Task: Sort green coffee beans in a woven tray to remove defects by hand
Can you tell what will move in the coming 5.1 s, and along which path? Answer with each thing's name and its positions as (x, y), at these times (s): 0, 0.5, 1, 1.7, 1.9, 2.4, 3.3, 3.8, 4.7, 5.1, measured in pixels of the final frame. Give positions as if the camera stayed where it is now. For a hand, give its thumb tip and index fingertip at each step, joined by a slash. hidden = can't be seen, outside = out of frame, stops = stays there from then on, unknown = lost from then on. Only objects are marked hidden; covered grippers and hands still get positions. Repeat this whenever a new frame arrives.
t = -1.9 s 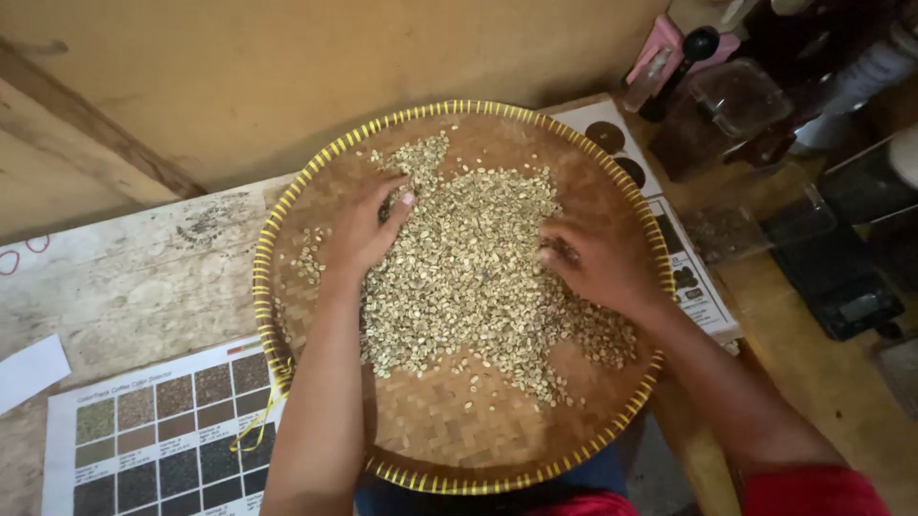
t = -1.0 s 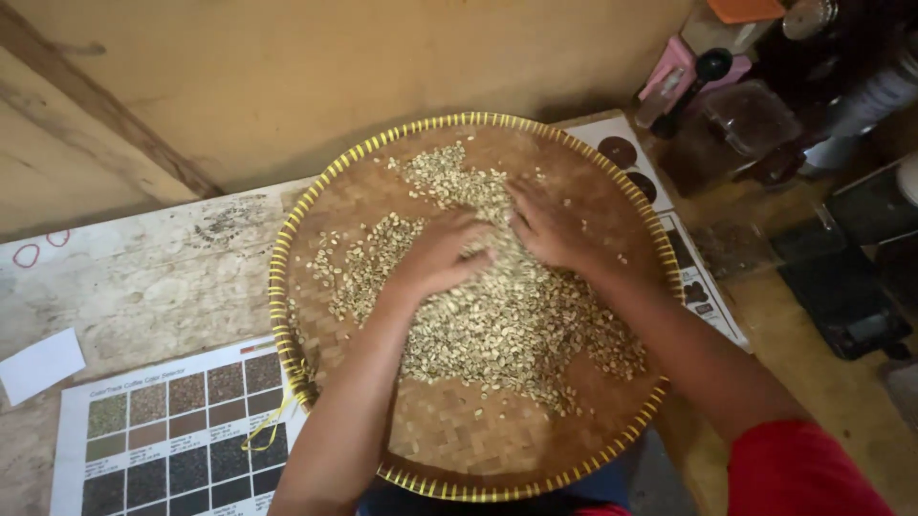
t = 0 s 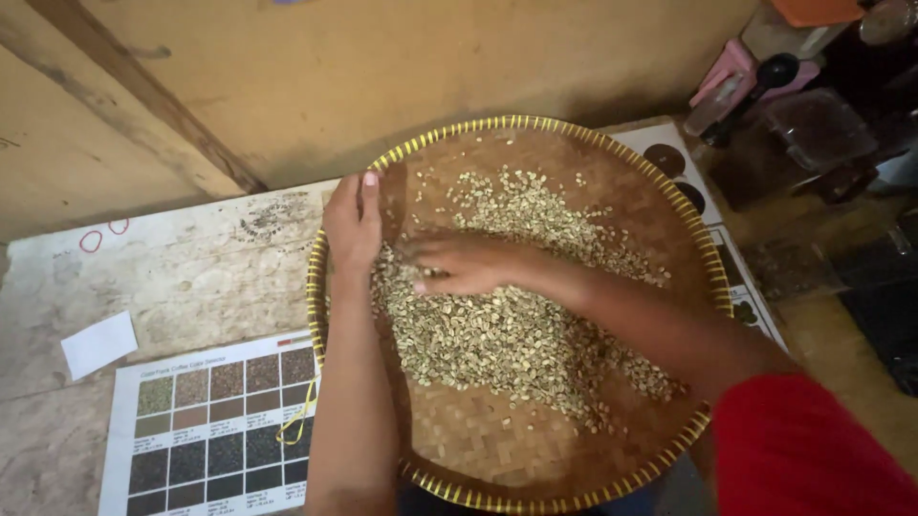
left hand: (372, 176)/(377, 183) (356, 179)/(376, 180) (335, 182)/(366, 174) (360, 179)/(379, 175) stops
right hand: (408, 292)/(405, 271) (411, 284)/(395, 253) (433, 371)/(416, 352) (527, 321)/(499, 295) (489, 328)/(480, 320) (446, 314)/(441, 314) (444, 330)/(447, 335) (450, 327)/(454, 330) (458, 292)/(452, 310) (458, 285)/(444, 310)

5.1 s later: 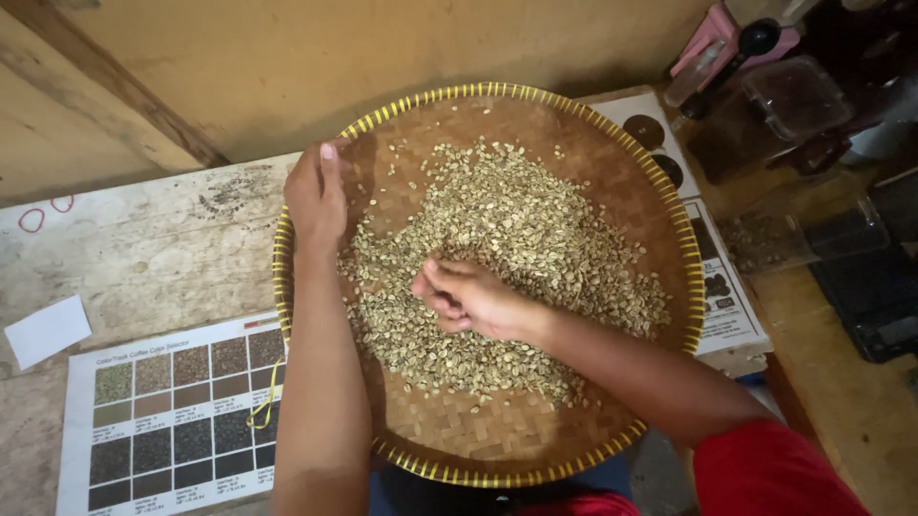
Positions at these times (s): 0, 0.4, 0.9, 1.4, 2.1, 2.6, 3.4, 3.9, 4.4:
left hand: (322, 147)/(346, 141) (325, 146)/(347, 140) (325, 147)/(347, 142) (326, 147)/(350, 143) (327, 148)/(350, 140) (326, 146)/(349, 142) (330, 148)/(353, 144) (343, 152)/(359, 156) (342, 154)/(357, 151)
right hand: (430, 262)/(417, 288) (423, 272)/(392, 280) (411, 314)/(424, 338) (404, 366)/(394, 364) (407, 373)/(409, 374) (415, 378)/(408, 372) (656, 242)/(660, 249) (834, 202)/(803, 191) (490, 405)/(449, 388)

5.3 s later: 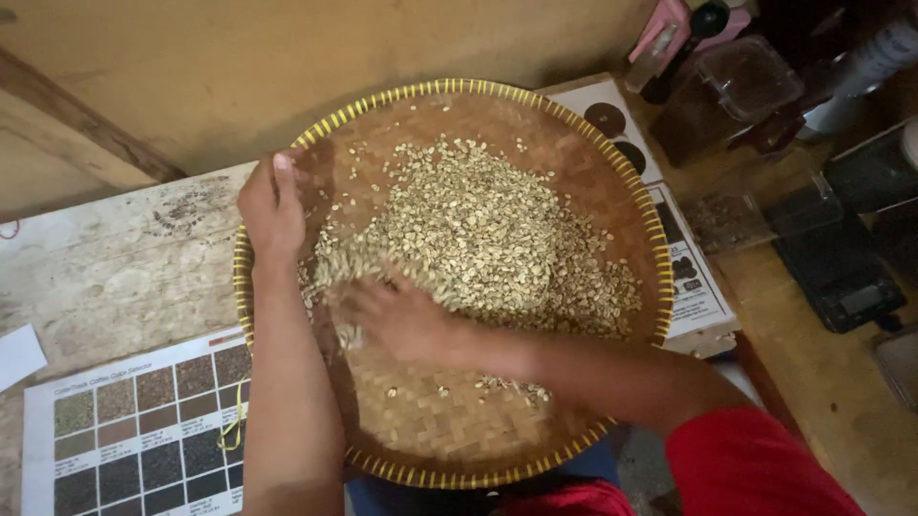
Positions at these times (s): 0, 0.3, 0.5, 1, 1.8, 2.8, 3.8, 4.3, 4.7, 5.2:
pile of green coffee beans: (470, 254) (463, 260) (462, 264) (463, 267) (460, 268) (458, 275) (458, 275) stops
left hand: (279, 157)/(298, 157) (283, 157)/(304, 154) (289, 156)/(310, 152) (292, 158)/(315, 154) (292, 156)/(314, 149) (303, 157)/(312, 150) (315, 160)/(324, 152) (313, 159)/(326, 153) (435, 188)/(429, 156) (452, 259)/(453, 241)
right hand: (354, 347)/(341, 307) (421, 281)/(403, 246) (467, 232)/(482, 178) (502, 233)/(489, 202) (570, 270)/(585, 284) (414, 190)/(407, 164) (485, 261)/(459, 231) (467, 294)/(445, 279) (525, 210)/(520, 195) (528, 206)/(528, 195)

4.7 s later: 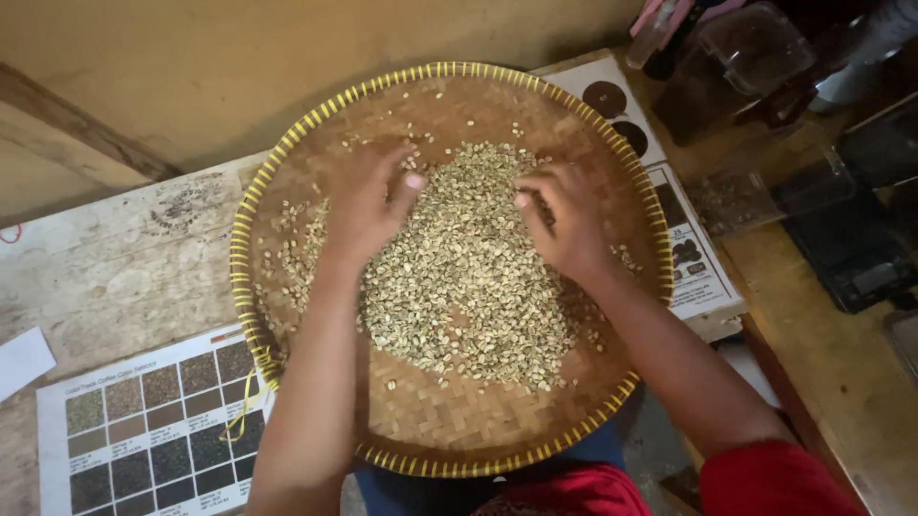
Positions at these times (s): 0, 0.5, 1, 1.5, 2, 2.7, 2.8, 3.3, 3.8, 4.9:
left hand: (425, 180)/(417, 147) (446, 251)/(447, 232) (522, 270)/(520, 242) (434, 210)/(435, 198) (391, 198)/(392, 183) (393, 195)/(392, 182) (394, 196)/(393, 182) (394, 193)/(392, 183) (395, 194)/(391, 182) (387, 185)/(382, 179)
right hand: (520, 198)/(514, 183) (522, 193)/(522, 183) (542, 182)/(546, 174) (488, 241)/(481, 218) (471, 263)/(465, 259) (429, 270)/(427, 268) (431, 270)/(426, 270) (434, 264)/(435, 263) (424, 272)/(428, 273) (401, 250)/(408, 249)

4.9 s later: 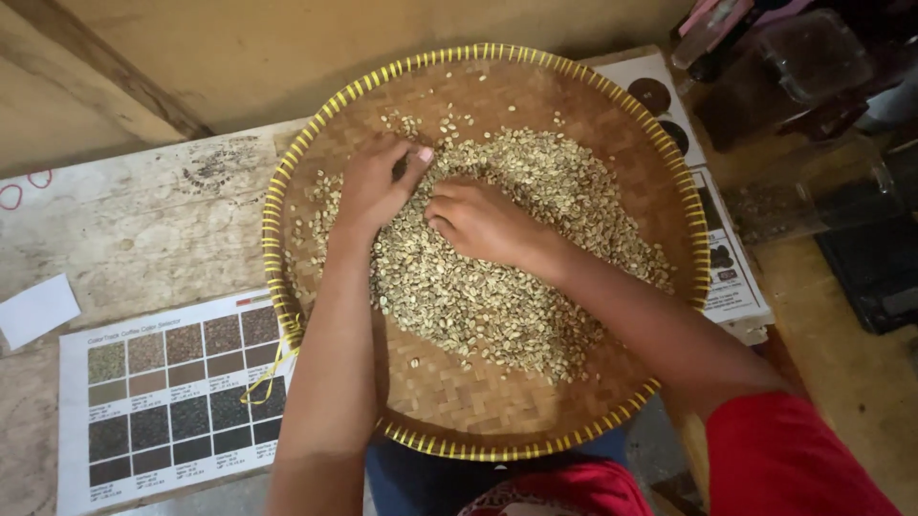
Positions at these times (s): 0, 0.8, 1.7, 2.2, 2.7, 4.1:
left hand: (427, 162)/(421, 155) (425, 159)/(422, 154) (427, 150)/(419, 155) (423, 151)/(414, 159) (423, 153)/(417, 155) (410, 148)/(390, 112)
right hand: (436, 229)/(443, 228) (436, 210)/(433, 213) (834, 153)/(841, 152) (529, 488)/(557, 495) (367, 512)/(337, 503) (473, 237)/(460, 203)

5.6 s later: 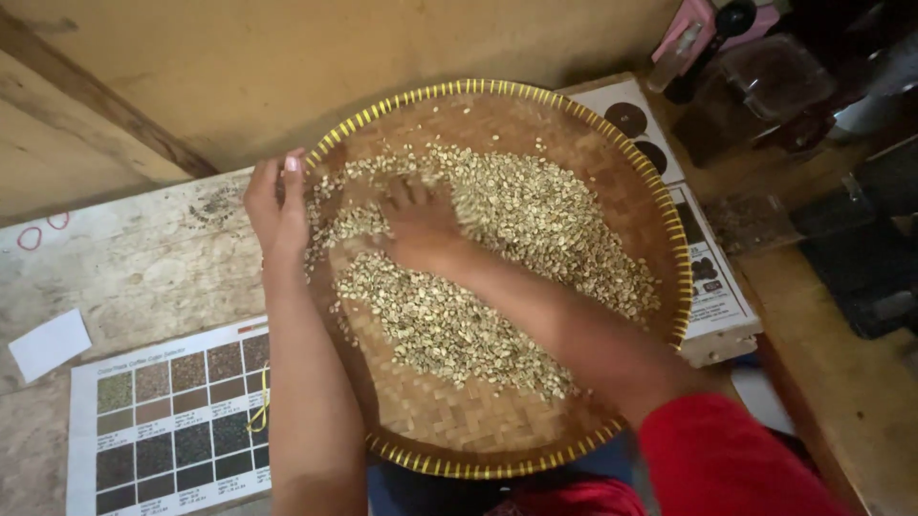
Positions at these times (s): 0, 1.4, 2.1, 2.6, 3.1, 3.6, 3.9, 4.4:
left hand: (294, 159)/(303, 150) (524, 260)/(525, 235) (479, 218)/(481, 201) (479, 216)/(479, 199) (473, 211)/(475, 194) (427, 189)/(427, 171) stops
right hand: (364, 238)/(374, 197) (525, 209)/(523, 198) (491, 290)/(489, 284) (488, 287)/(493, 283) (528, 243)/(520, 250) (477, 285)/(463, 285) (484, 273)/(477, 261) (439, 279)/(433, 288)

